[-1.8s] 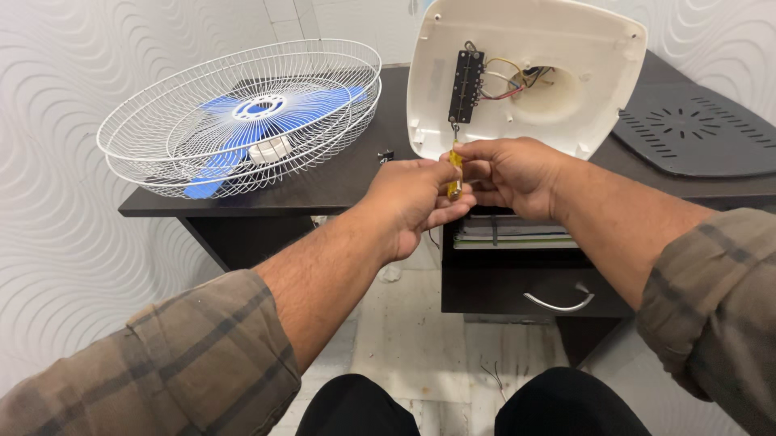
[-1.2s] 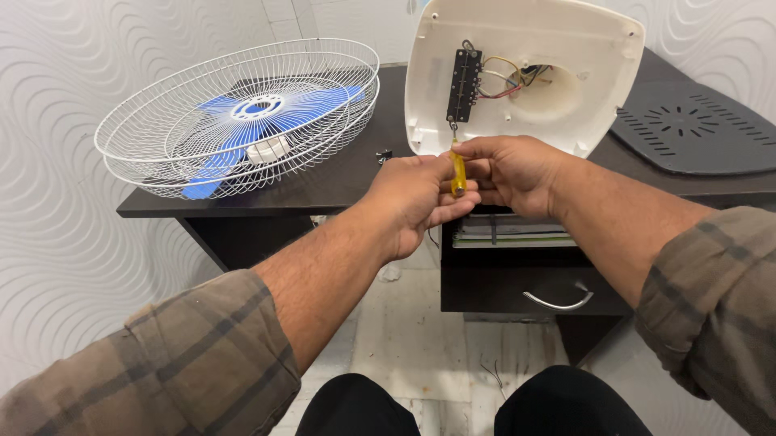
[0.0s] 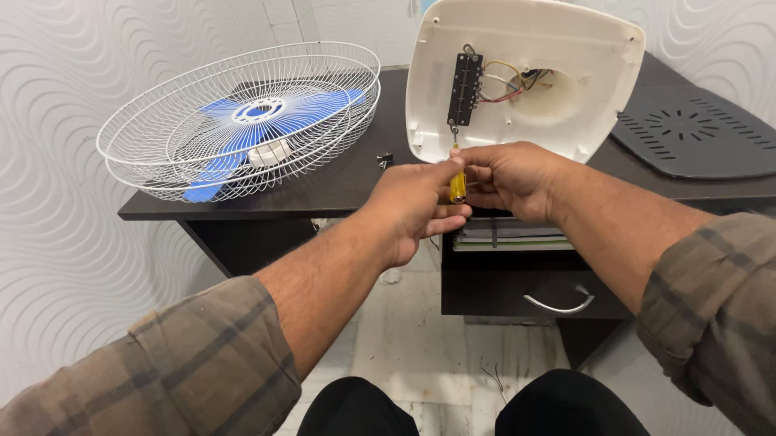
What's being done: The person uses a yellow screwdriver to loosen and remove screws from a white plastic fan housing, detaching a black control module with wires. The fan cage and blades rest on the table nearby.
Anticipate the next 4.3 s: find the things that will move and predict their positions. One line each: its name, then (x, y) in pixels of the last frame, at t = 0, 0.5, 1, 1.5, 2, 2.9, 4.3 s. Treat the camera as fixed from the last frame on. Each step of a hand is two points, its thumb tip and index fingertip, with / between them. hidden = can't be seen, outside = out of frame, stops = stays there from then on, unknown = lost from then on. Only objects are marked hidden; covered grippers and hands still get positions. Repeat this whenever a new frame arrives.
yellow screwdriver: (457, 170) (455, 168) (457, 169) (457, 171) (460, 167) (614, 148) (599, 147)
left hand: (458, 163)/(460, 177) (454, 168)/(459, 174) (458, 176)/(451, 177) (438, 155)/(444, 164) (433, 129)/(448, 132) (435, 129)/(442, 131) (384, 159)/(385, 158)
right hand: (453, 150)/(449, 167) (453, 151)/(452, 165) (449, 151)/(451, 165) (451, 153)/(446, 166) (456, 149)/(446, 162) (593, 133)/(595, 139) (555, 144)/(583, 151)

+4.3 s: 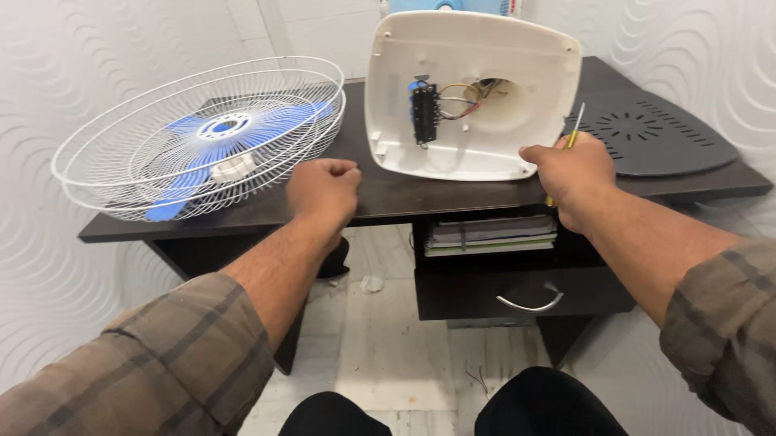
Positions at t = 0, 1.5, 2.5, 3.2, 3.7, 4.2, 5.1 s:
yellow screwdriver: (566, 155) (568, 157) (566, 157) (577, 156) (497, 146) (494, 134) (486, 147)
black control module with wires: (424, 113) (424, 113) (416, 155) (409, 203) (408, 207) (388, 164) (317, 199)
left hand: (356, 174)/(357, 172) (395, 143)/(374, 114) (411, 134)/(401, 140) (403, 173)/(413, 191) (432, 192)/(423, 197) (410, 159)/(394, 129) (334, 172)/(366, 186)
right hand: (524, 153)/(551, 159) (528, 152)/(546, 152) (528, 151)/(549, 152) (537, 141)/(557, 148) (462, 143)/(469, 143) (470, 126)/(469, 134) (449, 143)/(458, 138)

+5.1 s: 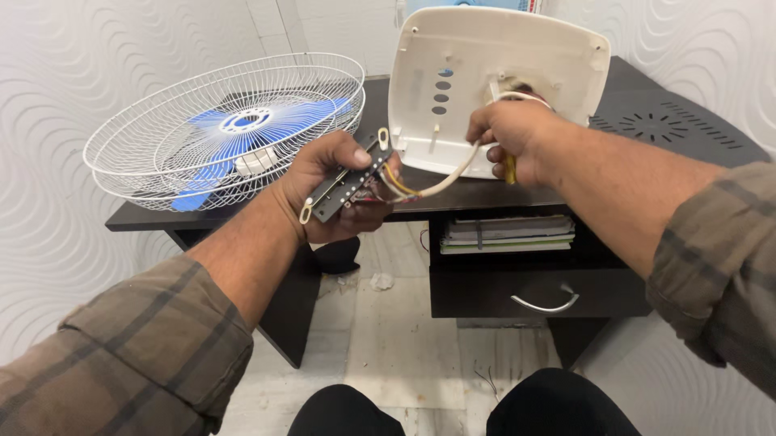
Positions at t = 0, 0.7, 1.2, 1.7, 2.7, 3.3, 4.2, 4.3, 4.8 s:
yellow screwdriver: (506, 140) (585, 138) (643, 136) (638, 141) (598, 152) (597, 154) (582, 145) (578, 140) (547, 146)
black control module with wires: (348, 182) (391, 193) (457, 175) (444, 161) (467, 151) stops
white plastic fan housing: (497, 92) (497, 92) (497, 92) (497, 92) (490, 84) (491, 85) (495, 64) (489, 64) (472, 66)
left hand: (360, 158)/(390, 173) (400, 175)/(416, 180) (464, 165)/(452, 166) (438, 145)/(432, 165) (431, 147)/(373, 119) (438, 139)/(374, 109) (558, 142)/(519, 58) (548, 137)/(515, 64) (533, 124)/(498, 64)
right hand: (469, 136)/(478, 131) (553, 118)/(558, 112) (607, 133)/(636, 118) (584, 110)/(589, 144) (551, 128)/(547, 145) (548, 136)/(544, 148) (541, 139)/(528, 138) (536, 141)/(522, 137) (519, 157)/(510, 160)

